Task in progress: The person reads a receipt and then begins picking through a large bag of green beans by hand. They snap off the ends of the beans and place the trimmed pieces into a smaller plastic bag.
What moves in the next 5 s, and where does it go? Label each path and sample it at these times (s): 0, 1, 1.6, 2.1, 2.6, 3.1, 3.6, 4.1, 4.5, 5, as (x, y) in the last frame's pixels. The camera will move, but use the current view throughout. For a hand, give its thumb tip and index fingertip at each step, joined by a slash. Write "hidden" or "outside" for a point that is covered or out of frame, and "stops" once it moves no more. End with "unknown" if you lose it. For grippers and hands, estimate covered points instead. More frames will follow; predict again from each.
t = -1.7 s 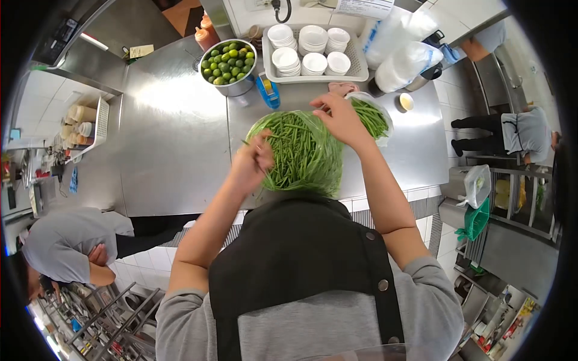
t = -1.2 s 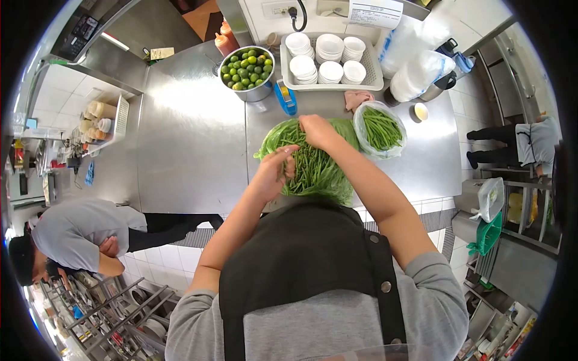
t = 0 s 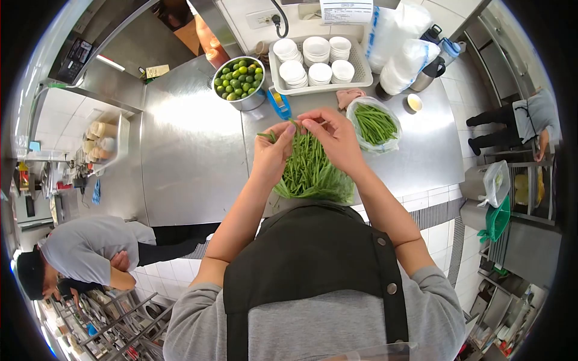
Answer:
handful of green beans: (270, 137) (251, 140) (260, 148) (286, 170) (289, 147) (266, 139) (259, 149) (283, 157) (289, 156) (263, 141)
left hand: (291, 127)/(297, 124) (265, 119)/(269, 115) (255, 134)/(257, 133) (285, 158)/(281, 155) (304, 141)/(304, 139) (268, 121)/(277, 122) (251, 131)/(260, 134) (299, 156)/(296, 150) (303, 152)/(300, 151) (273, 129)/(278, 130)
right hand: (306, 124)/(303, 121) (280, 152)/(284, 151) (316, 148)/(318, 145) (311, 143)/(317, 141) (302, 124)/(301, 125) (292, 151)/(296, 141) (301, 143)/(297, 142) (309, 154)/(312, 151) (311, 143)/(313, 144) (291, 151)/(297, 147)

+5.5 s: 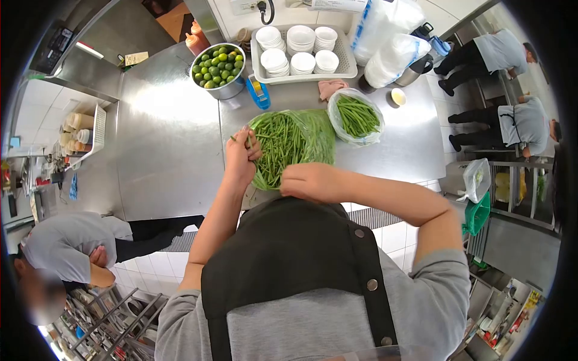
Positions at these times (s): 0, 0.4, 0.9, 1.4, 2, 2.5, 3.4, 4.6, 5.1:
handful of green beans: (247, 143) (262, 157) (292, 148) (367, 96) (347, 119) hidden hidden hidden hidden
left hand: (246, 126)/(250, 135) (252, 135)/(261, 132) (275, 126)/(296, 128) (334, 101)/(341, 100) (346, 128)/(339, 109) (346, 121)/(346, 104) (343, 110)/(340, 96) (249, 138)/(250, 134) (256, 132)/(256, 130)
right hand: (291, 195)/(289, 189) (284, 147)/(278, 142) (292, 150)/(296, 138) (367, 92)/(362, 93) (352, 118)/(348, 112) (381, 121)/(386, 120) (381, 117)/(381, 110) (284, 185)/(266, 169) (269, 180)/(258, 164)

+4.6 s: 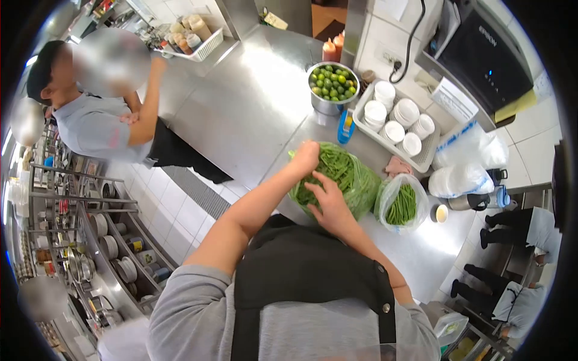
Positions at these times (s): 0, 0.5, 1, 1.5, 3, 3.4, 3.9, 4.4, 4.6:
handful of green beans: hidden hidden (319, 158) (331, 167) (324, 155) (325, 165) stops
left hand: (313, 153)/(316, 151) (321, 154)/(322, 152) (319, 162)/(322, 157) (321, 169)/(328, 160) (321, 162)/(324, 163) (319, 172)/(317, 176) stops
right hand: (312, 206)/(310, 184) (304, 194)/(306, 176) (314, 166)/(318, 148) (326, 168)/(336, 156) (328, 162)/(332, 156) (337, 168)/(338, 164) (332, 164)/(334, 162) stops

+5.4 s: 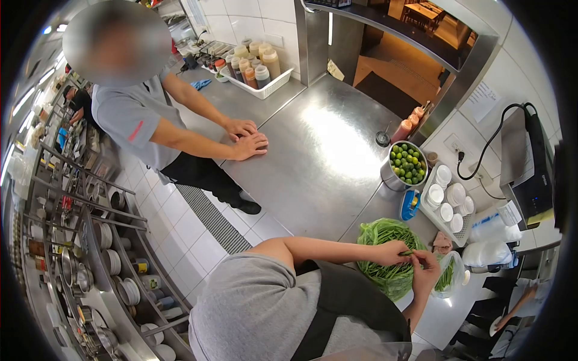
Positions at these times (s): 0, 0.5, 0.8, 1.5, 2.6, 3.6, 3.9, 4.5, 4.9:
handful of green beans: (407, 254) (407, 256) (405, 256) (404, 258) (404, 231) (398, 222) (397, 219) (385, 234) (388, 233)
left hand: (410, 260)/(402, 262) (410, 263)/(405, 262) (409, 264)/(404, 260) (411, 253)/(398, 261) (409, 230)/(410, 238) (401, 210)/(406, 214) (400, 207)/(404, 211) (390, 214)/(391, 222) (391, 208)/(393, 218)
right hand: (413, 258)/(415, 254) (414, 258)/(415, 252) (412, 259)/(411, 253) (411, 256)/(410, 261) (433, 245)/(426, 251) (403, 253)/(406, 248) (398, 248)/(404, 245) (389, 252)/(391, 252) (395, 256)/(390, 257)

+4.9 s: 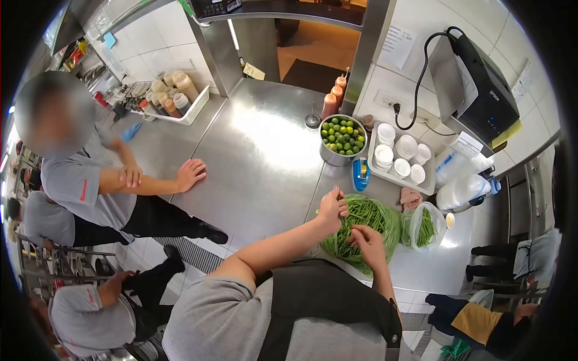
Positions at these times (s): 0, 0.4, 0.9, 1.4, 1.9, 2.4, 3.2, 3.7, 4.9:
handful of green beans: (341, 211) (345, 216) (345, 221) (352, 220) (353, 220) (362, 230) (334, 201) (323, 194) (345, 241)
left hand: (336, 186)/(340, 195) (336, 187)/(343, 197) (334, 189)/(341, 200) (345, 192)/(350, 202) (344, 185)/(350, 200) (360, 196)/(363, 209) (320, 173)/(330, 189) (306, 163)/(315, 176) (354, 234)/(348, 251)
right hand: (356, 231)/(352, 234) (352, 230)/(351, 232) (352, 236)/(353, 240) (358, 241)/(361, 245) (357, 237)/(359, 241) (361, 231)/(360, 240) (370, 236)/(374, 241) (354, 216)/(353, 207) (365, 227)/(370, 215)

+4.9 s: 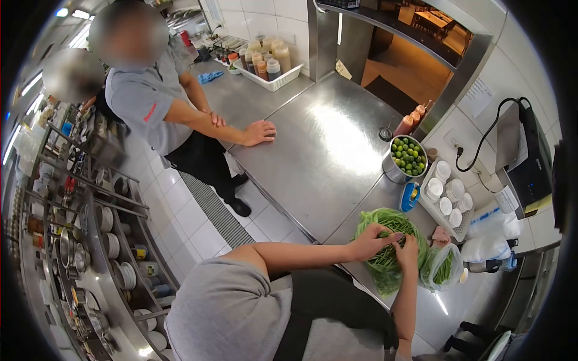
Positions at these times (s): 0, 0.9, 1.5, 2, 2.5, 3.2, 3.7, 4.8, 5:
handful of green beans: (391, 237) (398, 263) (409, 239) (411, 199) (429, 218) (442, 217) (429, 224) (368, 235) (372, 238)
left hand: (401, 234)/(389, 248) (403, 251)/(397, 266) (419, 226)/(413, 239) (405, 170)/(416, 198) (439, 225)/(435, 230) (453, 232)/(452, 229) (441, 234)/(439, 232) (389, 227)/(385, 233) (392, 243)/(392, 243)
right hand: (398, 244)/(406, 235) (415, 248)/(415, 244) (432, 255)/(433, 252) (440, 252)/(442, 243) (457, 238)/(457, 226) (453, 248)/(450, 243) (427, 246)/(426, 250) (403, 251)/(403, 252) (402, 258)/(403, 257)

